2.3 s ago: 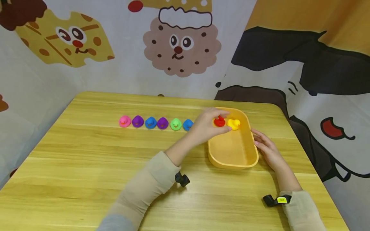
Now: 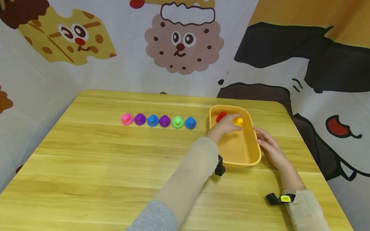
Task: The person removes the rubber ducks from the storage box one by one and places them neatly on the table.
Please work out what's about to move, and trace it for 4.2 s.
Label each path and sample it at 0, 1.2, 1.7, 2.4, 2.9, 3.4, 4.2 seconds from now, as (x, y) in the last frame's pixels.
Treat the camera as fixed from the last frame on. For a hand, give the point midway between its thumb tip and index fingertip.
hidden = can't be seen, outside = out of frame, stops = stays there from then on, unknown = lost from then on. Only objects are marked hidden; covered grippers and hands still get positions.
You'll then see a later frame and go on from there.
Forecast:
yellow rubber duck: (238, 122) (238, 127) (243, 121) (245, 113) (236, 110) (222, 109) (189, 109)
left hand: (244, 122) (244, 125) (248, 119) (249, 110) (241, 107) (225, 107) (192, 108)

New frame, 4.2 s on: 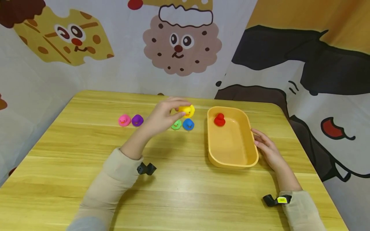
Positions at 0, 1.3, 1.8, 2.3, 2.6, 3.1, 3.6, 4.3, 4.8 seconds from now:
yellow rubber duck: (187, 111) (138, 111) (122, 110) (114, 112) (112, 114) (110, 117) stops
left hand: (190, 110) (139, 108) (122, 108) (113, 109) (109, 111) (107, 114) stops

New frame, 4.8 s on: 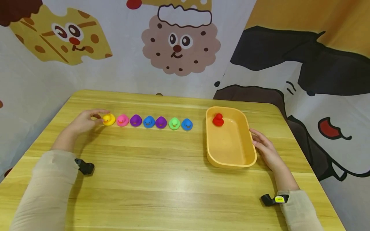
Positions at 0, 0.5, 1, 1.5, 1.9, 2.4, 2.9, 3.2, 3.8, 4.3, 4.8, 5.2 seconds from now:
left hand: (106, 116) (109, 109) (120, 106) (142, 109) (162, 115) (183, 120) (199, 120) (206, 120) (214, 114) (219, 113) (222, 113) (223, 114)

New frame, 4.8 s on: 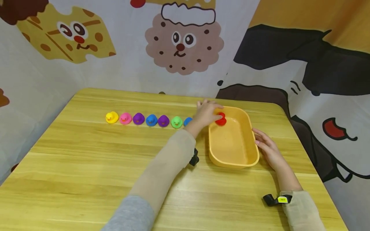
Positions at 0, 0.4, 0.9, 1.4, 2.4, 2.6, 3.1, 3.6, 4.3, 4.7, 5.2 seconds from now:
red rubber duck: (221, 119) (221, 119) (221, 119) (221, 120) (222, 118) (223, 116) (225, 111) (224, 106) (218, 104) (204, 102) (178, 99)
left hand: (225, 112) (225, 113) (225, 116) (224, 117) (224, 116) (225, 113) (227, 108) (225, 103) (219, 99) (204, 98) (178, 96)

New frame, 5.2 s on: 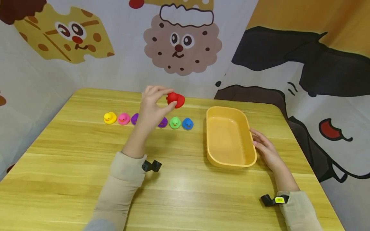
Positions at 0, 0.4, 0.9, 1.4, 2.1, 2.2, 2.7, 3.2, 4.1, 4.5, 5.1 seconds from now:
red rubber duck: (176, 100) (158, 99) (138, 100) (121, 98) (100, 101) (99, 102) (95, 107) (93, 113) (96, 117) stops
left hand: (176, 96) (158, 96) (138, 98) (119, 96) (98, 97) (96, 98) (93, 104) (90, 110) (93, 113) stops

